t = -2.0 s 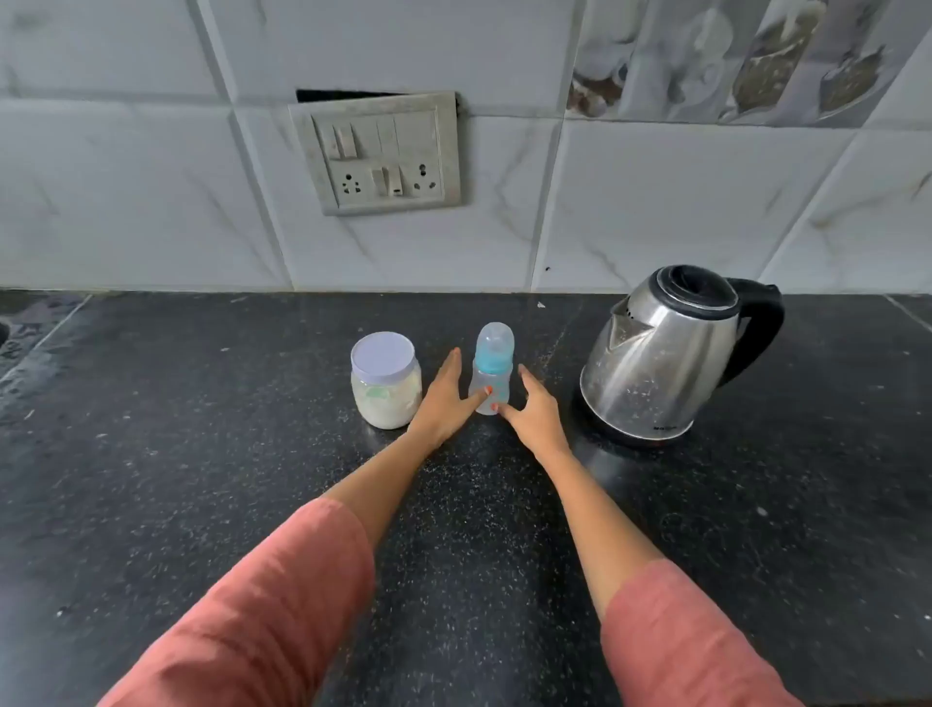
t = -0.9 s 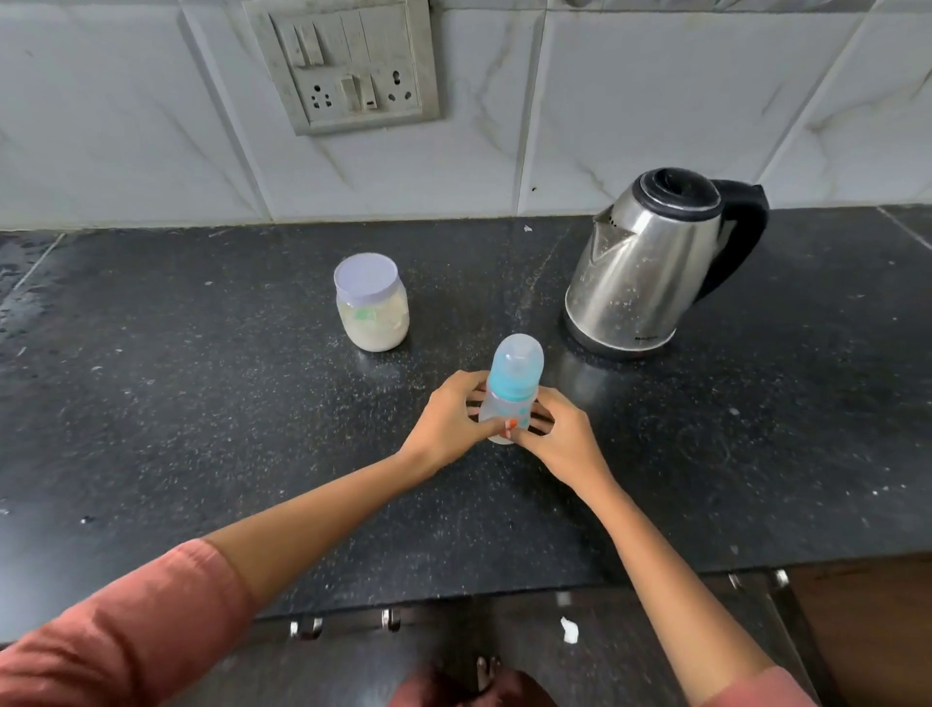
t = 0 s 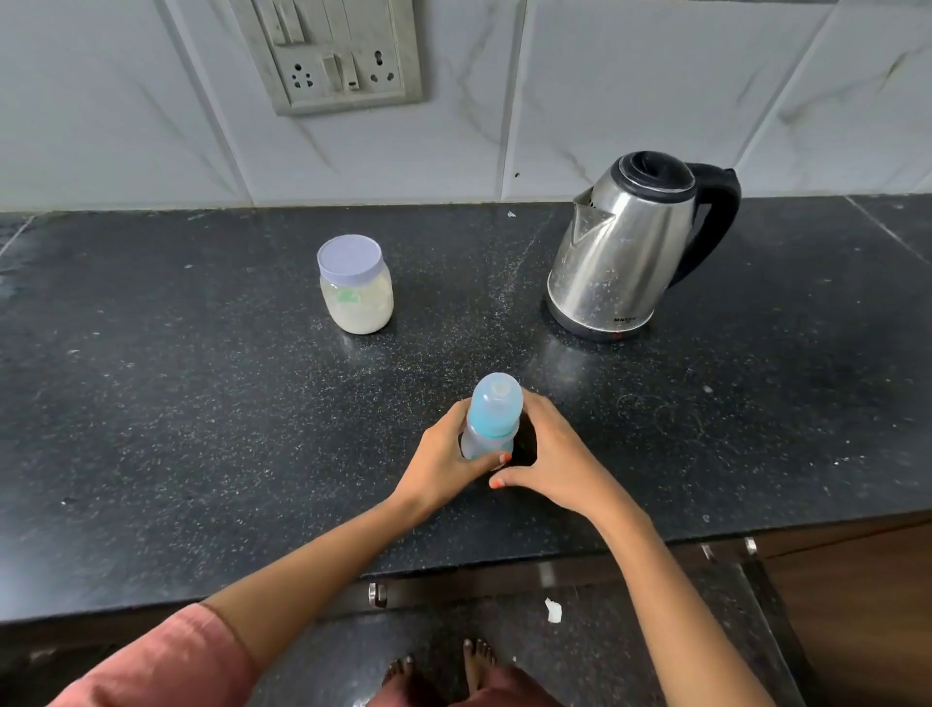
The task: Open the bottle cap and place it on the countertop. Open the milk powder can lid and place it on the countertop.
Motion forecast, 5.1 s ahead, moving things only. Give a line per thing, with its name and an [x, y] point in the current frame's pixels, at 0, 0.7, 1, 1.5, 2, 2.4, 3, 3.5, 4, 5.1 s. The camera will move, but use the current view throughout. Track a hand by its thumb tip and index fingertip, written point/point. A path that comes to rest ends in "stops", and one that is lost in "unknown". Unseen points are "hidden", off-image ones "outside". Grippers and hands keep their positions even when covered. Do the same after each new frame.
blue bottle cap with clear dome: [495, 405] [484, 412] [491, 417] [488, 412] [490, 407] [488, 409] [488, 407] [486, 409] [525, 372] [584, 406]
left hand: [506, 455]/[487, 400] [505, 453]/[492, 422] [503, 456]/[491, 421] [503, 455]/[494, 410] [502, 457]/[494, 405] [504, 458]/[492, 408] [504, 457]/[493, 406] [503, 457]/[492, 405] [503, 460]/[497, 400] [488, 458]/[474, 404]
right hand: [486, 478]/[501, 390] [481, 437]/[465, 398] [501, 439]/[469, 429] [488, 415]/[463, 388] [472, 415]/[477, 375] [469, 415]/[455, 387] [466, 414]/[464, 366] [491, 420]/[457, 389] [516, 388]/[505, 339] [555, 377]/[567, 346]

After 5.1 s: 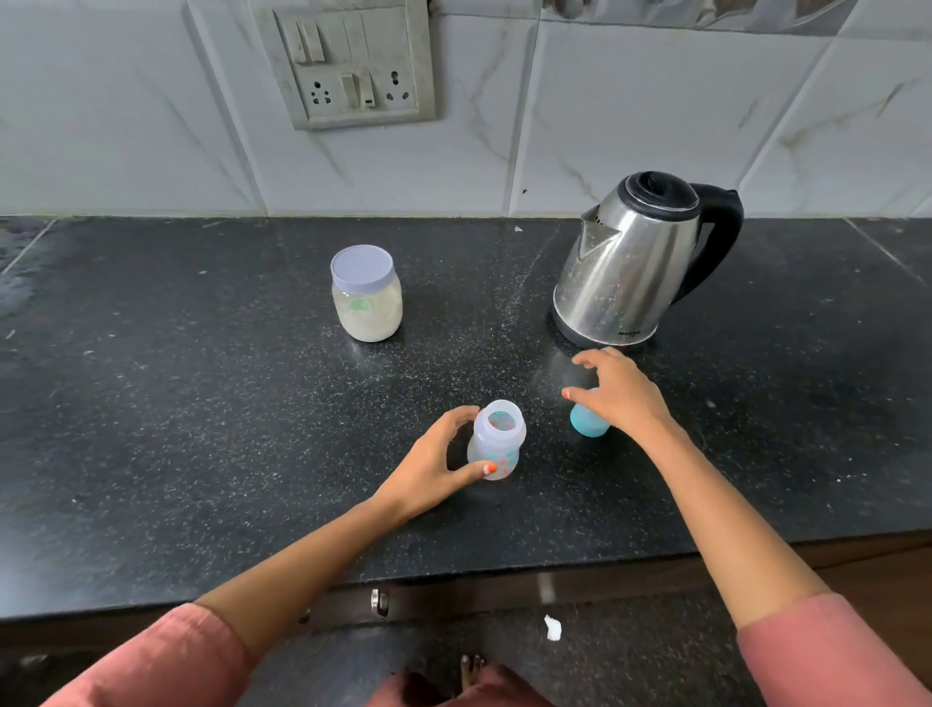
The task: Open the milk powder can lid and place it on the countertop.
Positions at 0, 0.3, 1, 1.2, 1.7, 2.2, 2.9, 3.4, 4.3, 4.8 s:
clear milk powder jar: [368, 308] [368, 308] [364, 307] [363, 310] [365, 368] [348, 463] [336, 471] stops
lavender jar lid: [361, 267] [361, 267] [360, 265] [356, 266] [361, 321] [350, 413] [343, 420] [334, 424] [335, 428] [339, 419]
left hand: [494, 466]/[481, 413] [416, 394]/[398, 354] [371, 324]/[348, 276] [372, 326]/[350, 276] [376, 385]/[355, 316] [365, 479]/[350, 393] [376, 479]/[351, 395] [378, 477]/[359, 406] [375, 480]/[360, 403] [380, 477]/[359, 393]
right hand: [561, 388]/[573, 357] [471, 336]/[473, 312] [367, 318]/[384, 269] [365, 318]/[383, 270] [370, 377]/[381, 314] [355, 478]/[382, 386] [336, 463]/[363, 369] [343, 460]/[325, 395] [344, 455]/[319, 399] [307, 439]/[326, 382]

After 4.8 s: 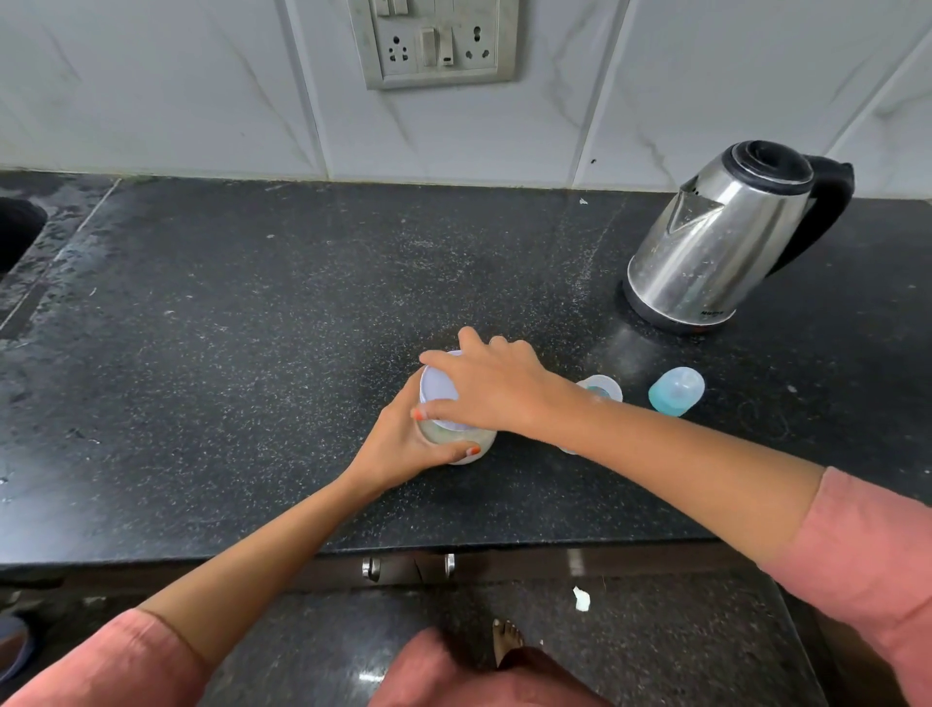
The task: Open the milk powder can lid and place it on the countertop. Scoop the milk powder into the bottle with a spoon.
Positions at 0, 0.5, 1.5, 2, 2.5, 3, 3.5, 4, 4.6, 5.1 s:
clear milk powder jar: [457, 433] [459, 434] [460, 405] [460, 403] [460, 405] [458, 412] stops
lavender jar lid: [444, 386] [448, 389] [468, 338] stops
small light blue scoop spoon: hidden hidden [471, 397] [471, 397] [471, 397] [468, 400] [468, 397] [460, 393] [451, 388] [451, 389]
right hand: [412, 405]/[422, 350] [429, 426]/[424, 350] [458, 364]/[448, 313] [462, 370]/[445, 314] [475, 349]/[467, 341] [486, 371]/[460, 369] [508, 377]/[505, 398] [484, 368]/[478, 379] [464, 374]/[463, 382] [459, 372]/[451, 370]

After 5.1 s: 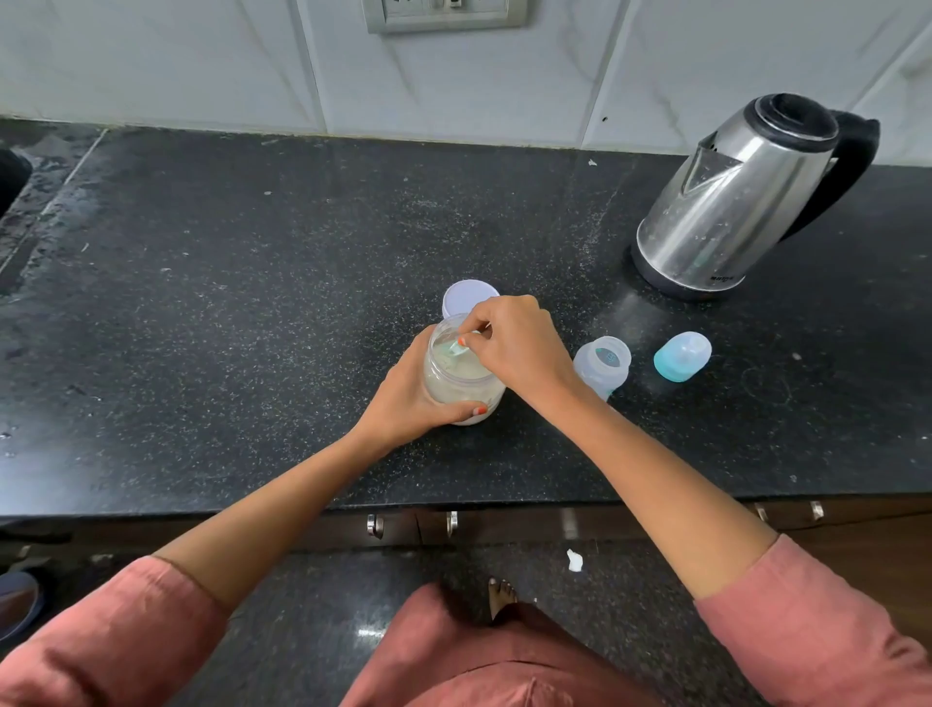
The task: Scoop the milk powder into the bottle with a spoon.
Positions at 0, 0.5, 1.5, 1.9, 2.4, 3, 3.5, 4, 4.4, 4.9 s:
small light blue scoop spoon: [459, 348] [460, 367] [471, 380] [465, 385] [466, 385] [467, 365] [464, 377] [474, 362] [485, 352] [488, 344]
left hand: [489, 405]/[467, 319] [489, 405]/[467, 323] [489, 404]/[467, 319] [490, 405]/[467, 320] [490, 405]/[468, 322] [490, 405]/[468, 318] [489, 406]/[468, 321] [490, 407]/[468, 321] [491, 404]/[470, 319] [497, 404]/[492, 327]
right hand: [467, 331]/[459, 330] [471, 349]/[465, 356] [476, 367]/[469, 364] [468, 365]/[464, 363] [469, 369]/[465, 366] [468, 342]/[465, 341] [466, 365]/[462, 360] [484, 343]/[485, 341] [508, 332]/[507, 327] [515, 325]/[514, 321]

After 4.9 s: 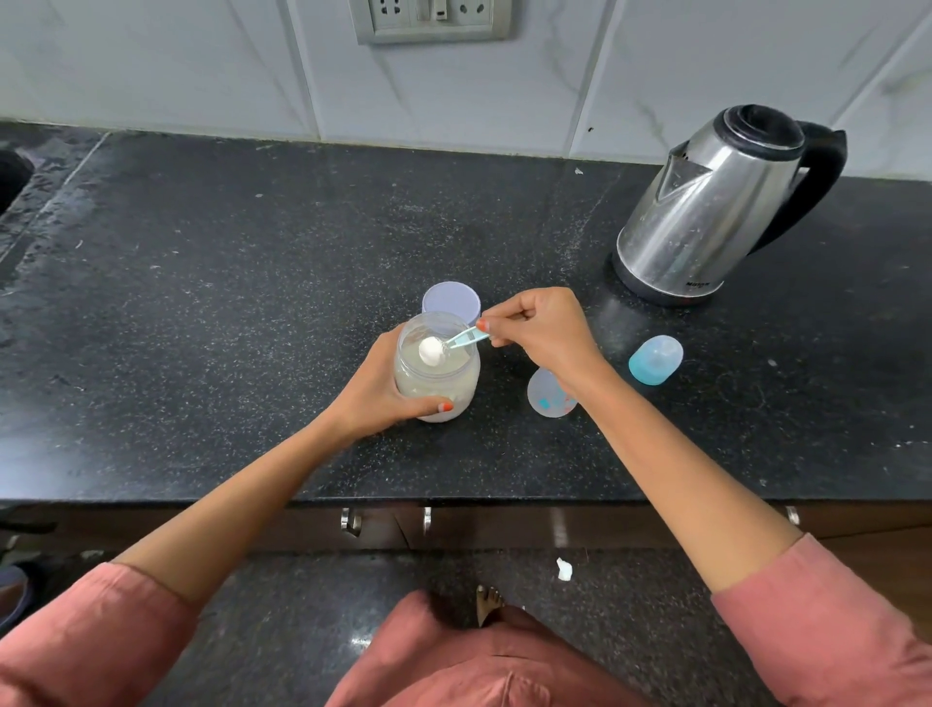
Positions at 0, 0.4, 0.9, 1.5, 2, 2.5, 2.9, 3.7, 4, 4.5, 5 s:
clear baby bottle: [553, 391] [553, 391] [553, 391] [563, 376] [546, 394] [480, 432] [396, 407] [372, 352] [379, 348] stops
small light blue scoop spoon: [456, 341] [459, 334] [462, 324] [464, 316] [459, 328] [459, 337] [455, 335] [460, 291] [438, 296] [418, 307] [417, 310]
left hand: [461, 399]/[459, 324] [452, 400]/[404, 325] [494, 399]/[481, 371] [596, 402]/[569, 343] [573, 417]/[554, 359] [517, 462]/[489, 398] [438, 436]/[406, 364] [407, 369]/[374, 321] [411, 367]/[378, 318] stops
right hand: [482, 323]/[482, 319] [482, 314]/[482, 311] [486, 300]/[485, 296] [486, 300]/[488, 294] [483, 311]/[483, 305] [481, 321]/[483, 312] [478, 322]/[483, 317] [497, 280]/[500, 274] [475, 284]/[478, 277] [451, 308]/[450, 308] [452, 320]/[457, 330]

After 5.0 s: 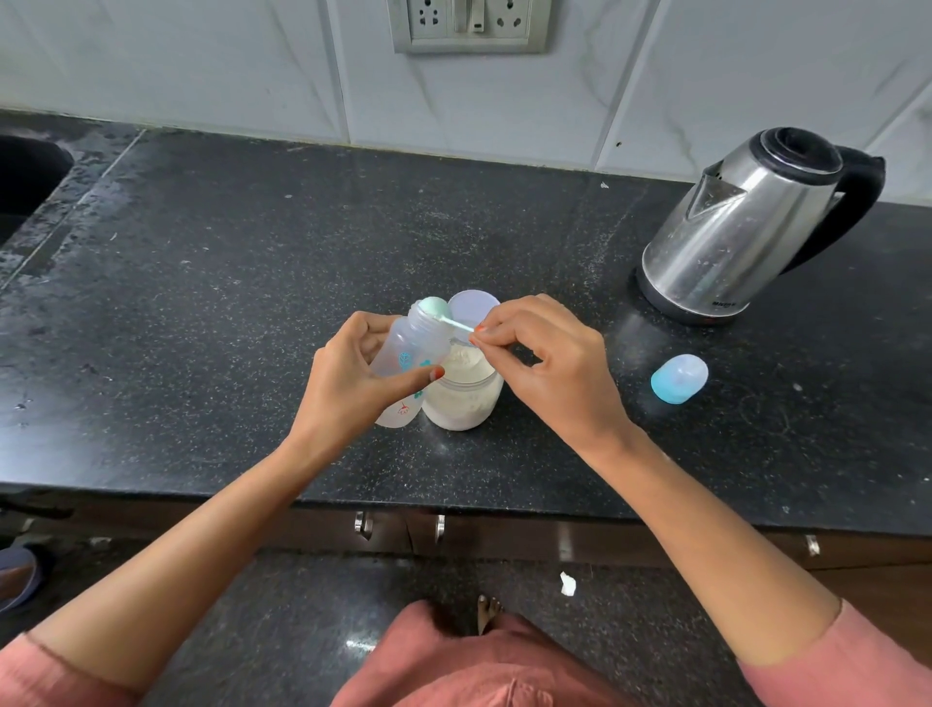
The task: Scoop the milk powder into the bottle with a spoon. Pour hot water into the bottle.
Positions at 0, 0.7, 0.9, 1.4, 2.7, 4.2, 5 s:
clear baby bottle: [411, 359] [412, 358] [413, 359] [412, 359] [397, 379] [637, 320] [656, 258]
small light blue scoop spoon: [451, 319] [460, 311] [466, 305] [457, 322] [462, 370] stops
left hand: [447, 373]/[410, 326] [448, 372]/[412, 327] [449, 372]/[413, 325] [446, 372]/[410, 326] [434, 400]/[398, 348] [658, 337]/[634, 296] [672, 272]/[651, 236]
right hand: [485, 331]/[490, 340] [495, 328]/[501, 336] [503, 322]/[506, 324] [491, 340]/[495, 346] [489, 350]/[476, 353] [751, 270]/[747, 259] [853, 178]/[833, 180]

